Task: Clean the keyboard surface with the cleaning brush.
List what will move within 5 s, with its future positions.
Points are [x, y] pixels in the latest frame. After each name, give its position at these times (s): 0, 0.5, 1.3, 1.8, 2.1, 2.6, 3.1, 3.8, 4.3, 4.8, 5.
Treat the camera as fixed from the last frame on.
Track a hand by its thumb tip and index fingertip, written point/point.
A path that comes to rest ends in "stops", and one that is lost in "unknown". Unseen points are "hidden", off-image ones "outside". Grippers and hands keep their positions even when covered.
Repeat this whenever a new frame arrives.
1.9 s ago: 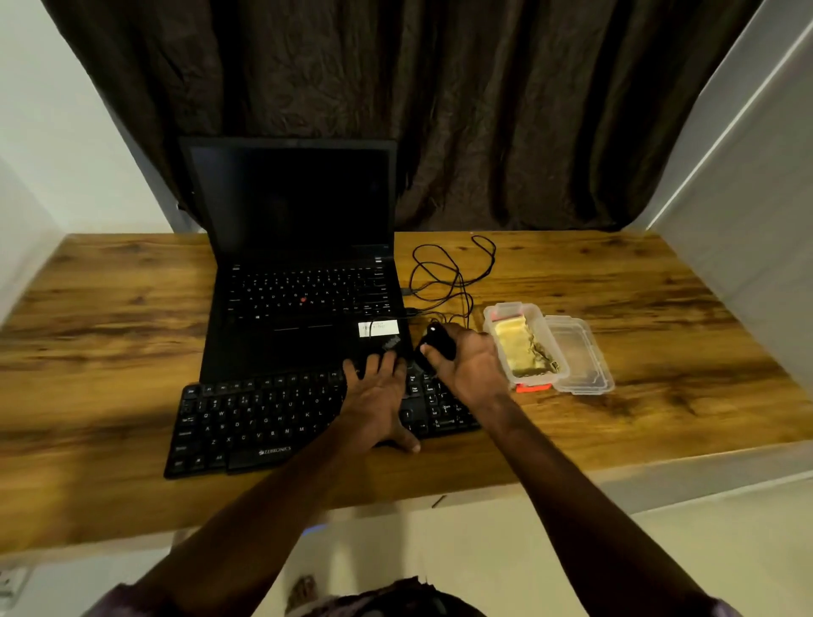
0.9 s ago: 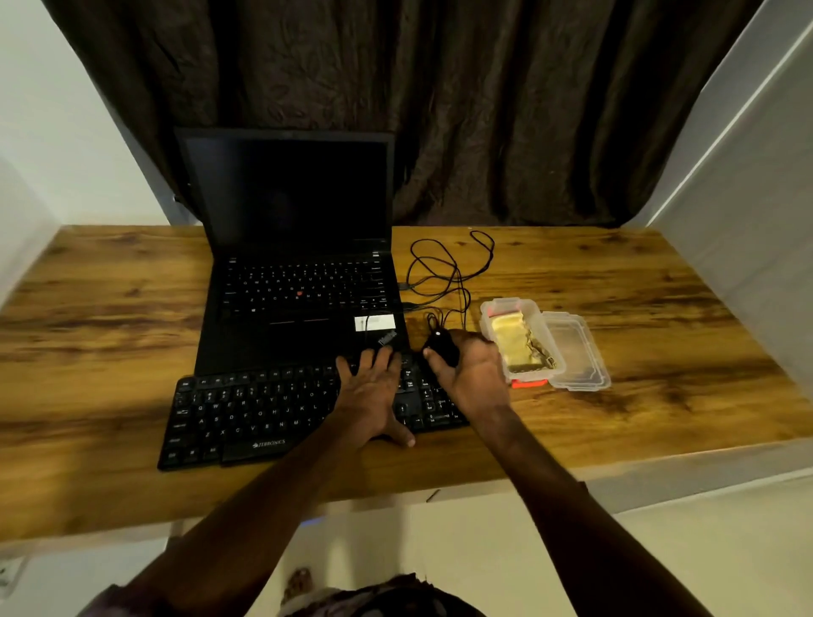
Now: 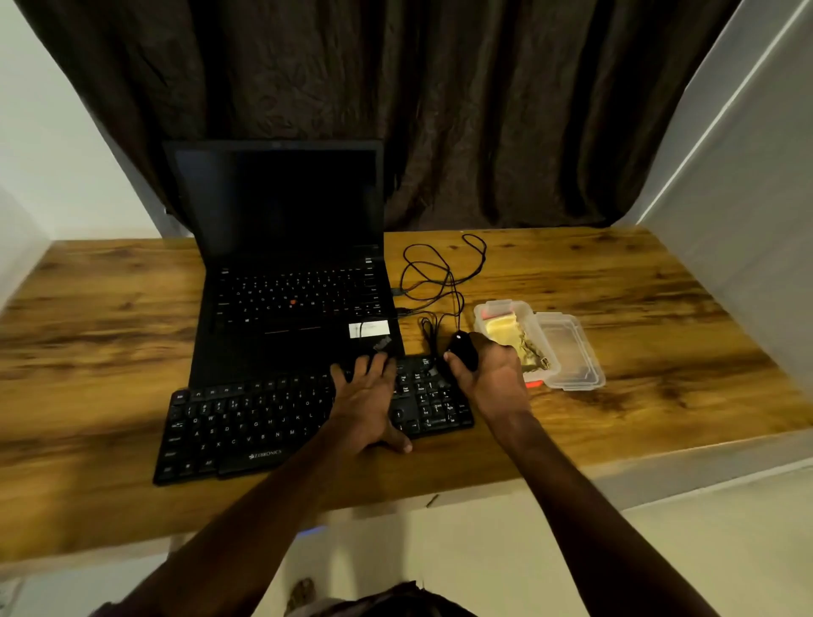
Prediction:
black cleaning brush: [460, 355] [438, 363] [437, 363] [438, 366] [442, 393] [439, 376] [449, 398] [486, 391] [481, 387] [454, 394] [450, 371]
right hand: [446, 353]/[464, 349] [434, 363]/[442, 334] [428, 368]/[435, 347] [423, 365]/[436, 356] [434, 384]/[445, 378] [430, 370]/[444, 362] [441, 396]/[454, 380] [476, 397]/[485, 387] [468, 397]/[477, 382] [452, 398]/[458, 370] [457, 381]/[455, 352]

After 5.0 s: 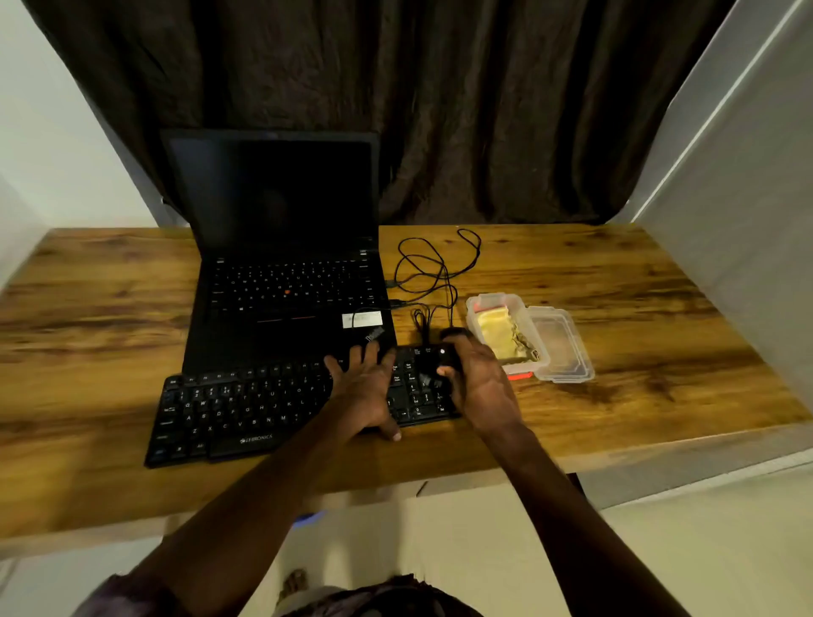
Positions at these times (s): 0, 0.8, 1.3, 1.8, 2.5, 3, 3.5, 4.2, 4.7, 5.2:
black cleaning brush: [440, 360] [438, 354] [449, 349] [452, 360] [440, 354] [452, 345] [420, 340] [377, 338] [244, 354] [182, 385]
left hand: [399, 437]/[391, 346] [399, 437]/[390, 344] [400, 436]/[391, 344] [400, 436]/[390, 344] [401, 437]/[391, 344] [399, 437]/[390, 345] [400, 434]/[376, 342] [253, 464]/[219, 359] [172, 473]/[164, 368] [151, 477]/[165, 369]
right hand: [446, 370]/[445, 342] [446, 362]/[437, 334] [456, 354]/[449, 327] [452, 365]/[445, 336] [439, 361]/[434, 334] [451, 349]/[456, 325] [406, 337]/[427, 326] [353, 334]/[378, 329] [209, 346]/[231, 344] [143, 377]/[158, 384]

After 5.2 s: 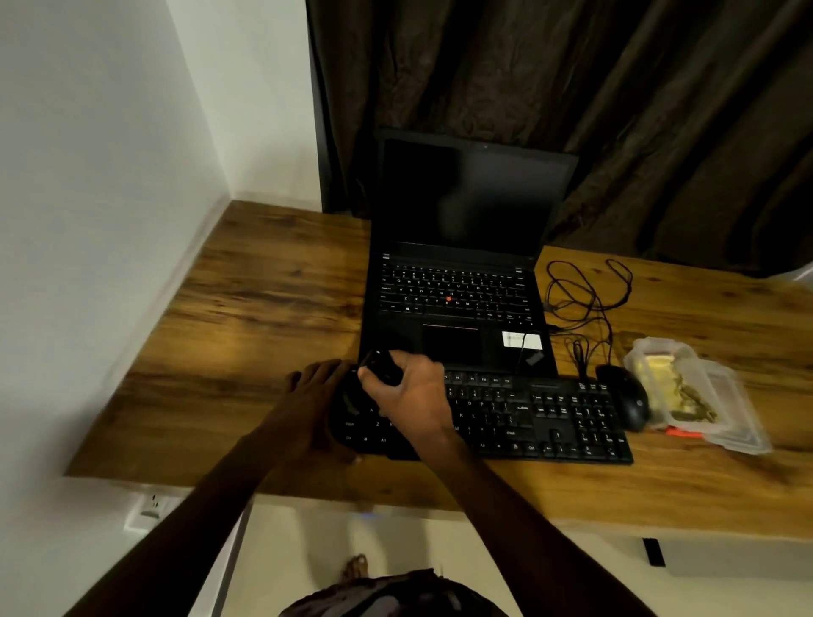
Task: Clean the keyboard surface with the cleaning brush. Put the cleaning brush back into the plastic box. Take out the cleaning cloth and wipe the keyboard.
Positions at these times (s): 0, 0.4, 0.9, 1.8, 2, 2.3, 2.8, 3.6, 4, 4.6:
black cleaning brush: [372, 378] [468, 393] [580, 417] [683, 467] [701, 478] [698, 470] [698, 466] stops
yellow cleaning cloth: [673, 388] [673, 388] [673, 388] [673, 388] [673, 388] [673, 388] [673, 388] [650, 391] [656, 386] [651, 356]
left hand: [361, 466]/[350, 357] [368, 467]/[350, 353] [390, 467]/[359, 354] [541, 463]/[498, 381] [560, 457]/[517, 381] [571, 463]/[525, 386] [562, 464]/[521, 390] [549, 461]/[520, 384] [542, 457]/[522, 383] [634, 390]/[602, 339]
right hand: [361, 368]/[367, 376] [461, 381]/[466, 378] [569, 406]/[577, 407] [703, 470]/[698, 463] [703, 477]/[715, 478] [698, 466]/[709, 463] [702, 460]/[703, 449] [647, 377]/[641, 342] [659, 365]/[654, 349] [664, 315]/[659, 314]

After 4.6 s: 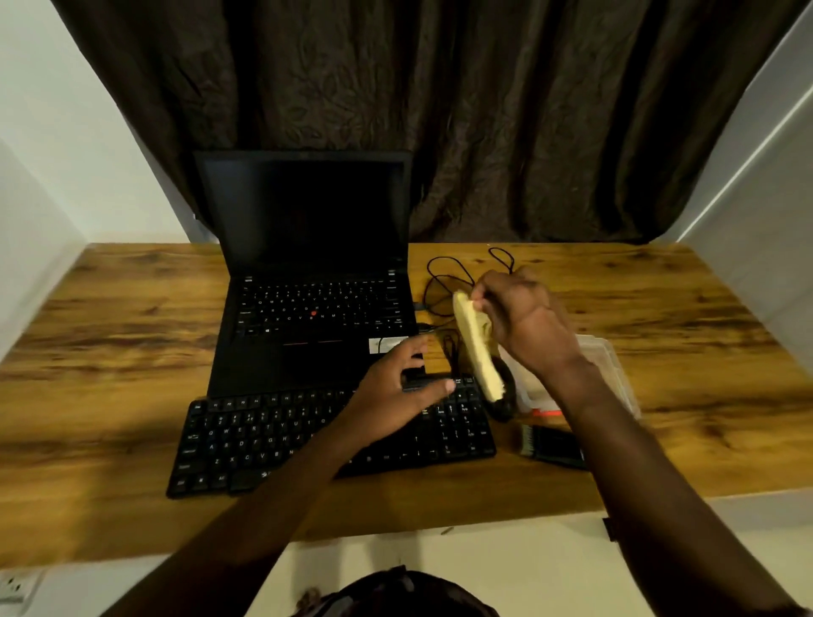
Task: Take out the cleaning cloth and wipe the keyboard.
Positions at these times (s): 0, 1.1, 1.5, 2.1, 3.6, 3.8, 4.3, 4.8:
yellow cleaning cloth: [478, 345] [307, 372] [278, 373] [233, 390] [201, 410] [213, 410] [227, 408] [234, 406]
left hand: [453, 384]/[432, 334] [290, 379]/[286, 355] [250, 366]/[261, 366] [172, 501]/[183, 394] [183, 509]/[191, 392] [183, 511]/[194, 393] [185, 507]/[194, 393] [186, 507]/[201, 388]
right hand: [482, 301]/[476, 302] [302, 370]/[312, 343] [265, 376]/[274, 357] [239, 395]/[225, 373] [206, 409]/[192, 399] [223, 408]/[207, 399] [240, 411]/[223, 395] [243, 418]/[235, 396]

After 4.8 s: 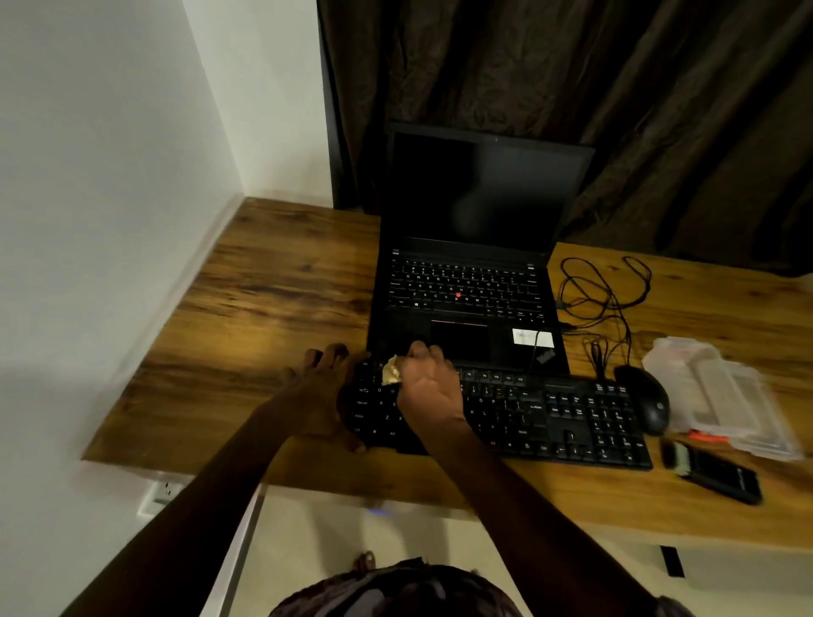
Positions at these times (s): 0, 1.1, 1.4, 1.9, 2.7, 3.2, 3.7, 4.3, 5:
yellow cleaning cloth: [393, 370] [417, 373] [462, 375] [458, 377] [495, 379] [494, 379] [477, 379] [403, 370] [373, 372]
right hand: [408, 383]/[397, 361] [436, 385]/[423, 359] [476, 393]/[469, 360] [478, 391]/[465, 362] [506, 398]/[505, 369] [507, 399]/[506, 373] [489, 399]/[487, 370] [402, 371]/[410, 366] [381, 384]/[360, 362]

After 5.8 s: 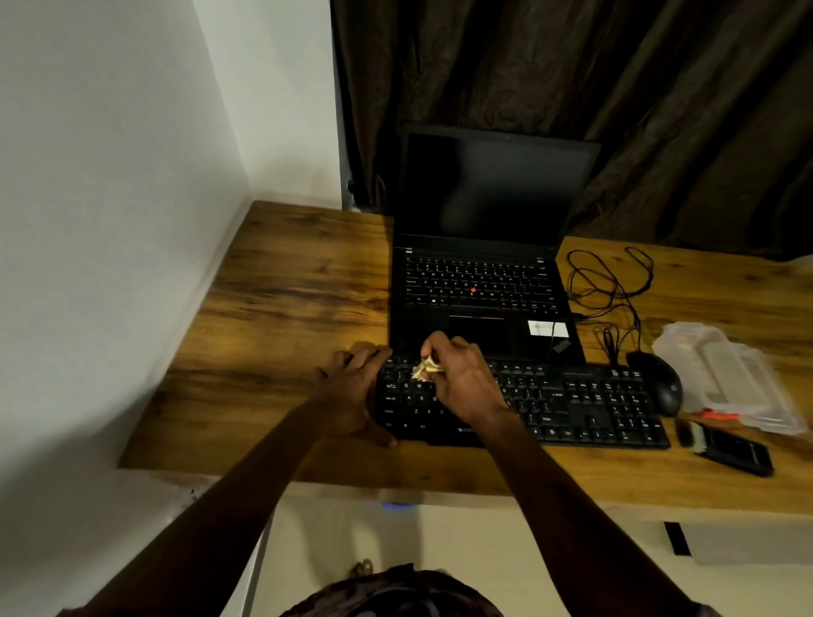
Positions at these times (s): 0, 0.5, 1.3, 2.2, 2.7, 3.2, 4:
yellow cleaning cloth: [426, 369] [432, 368] [472, 369] [495, 372] [520, 377] [511, 386] [499, 386]
right hand: [434, 373]/[423, 353] [437, 375]/[428, 352] [470, 379]/[466, 358] [494, 379]/[487, 361] [522, 384]/[519, 368] [504, 393]/[506, 381] [489, 392]/[496, 379]

